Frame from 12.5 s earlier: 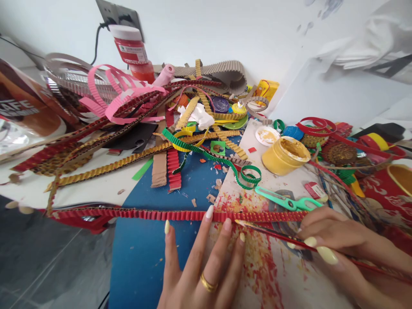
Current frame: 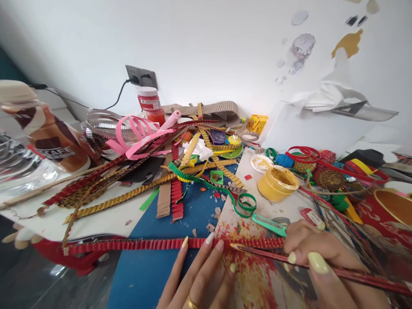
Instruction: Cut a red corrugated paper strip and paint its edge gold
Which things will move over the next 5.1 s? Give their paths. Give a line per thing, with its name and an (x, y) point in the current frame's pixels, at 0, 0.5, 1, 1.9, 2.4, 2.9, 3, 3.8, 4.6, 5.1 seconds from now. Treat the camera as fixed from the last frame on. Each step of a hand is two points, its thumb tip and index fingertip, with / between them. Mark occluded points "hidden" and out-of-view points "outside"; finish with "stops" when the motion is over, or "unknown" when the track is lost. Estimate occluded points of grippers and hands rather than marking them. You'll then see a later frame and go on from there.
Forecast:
thin red-handled paintbrush: (321, 268) (318, 273) (313, 271) (313, 255) (310, 252) (308, 251) (310, 249) (305, 246) (303, 250) (303, 250)
right hand: (311, 258)/(296, 270) (316, 264)/(301, 276) (317, 264)/(301, 277) (312, 245)/(301, 254) (304, 242)/(293, 252) (304, 240)/(293, 251) (307, 238)/(297, 250) (301, 240)/(288, 248) (305, 241)/(294, 254) (304, 240)/(294, 258)

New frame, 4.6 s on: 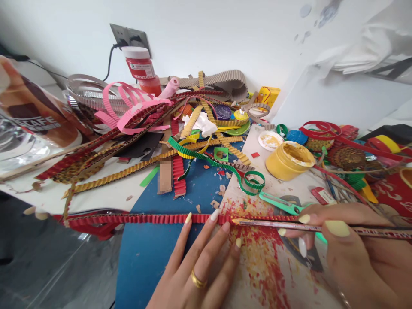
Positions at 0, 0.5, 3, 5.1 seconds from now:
red corrugated paper strip: (189, 218) (189, 219) (222, 224) (229, 245)
left hand: (221, 274)/(240, 248) (219, 274)/(240, 248) (252, 308)/(271, 252) outside

